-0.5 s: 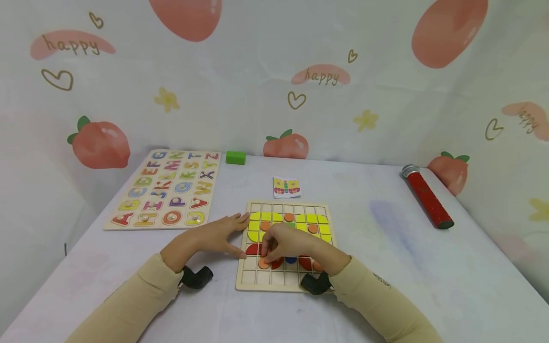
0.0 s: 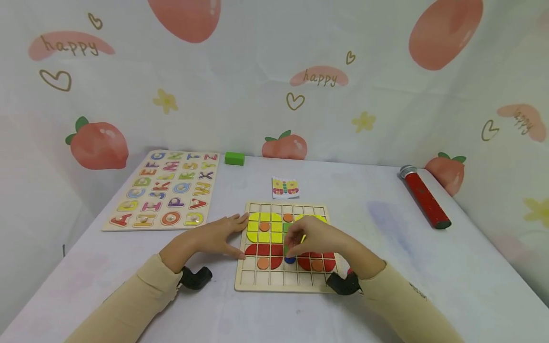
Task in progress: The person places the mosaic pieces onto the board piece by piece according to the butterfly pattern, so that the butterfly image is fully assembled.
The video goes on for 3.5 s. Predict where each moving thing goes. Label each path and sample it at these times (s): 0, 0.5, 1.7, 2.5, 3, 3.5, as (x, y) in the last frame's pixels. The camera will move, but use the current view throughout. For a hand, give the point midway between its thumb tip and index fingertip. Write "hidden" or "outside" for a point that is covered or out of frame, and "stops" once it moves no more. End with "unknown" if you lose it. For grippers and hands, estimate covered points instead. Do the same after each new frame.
red quarter-circle mosaic piece: (352, 272) (352, 272) (348, 270) (294, 254) (258, 256) hidden
right hand: (285, 255) (331, 264) (347, 269) (289, 253) (253, 254) unknown

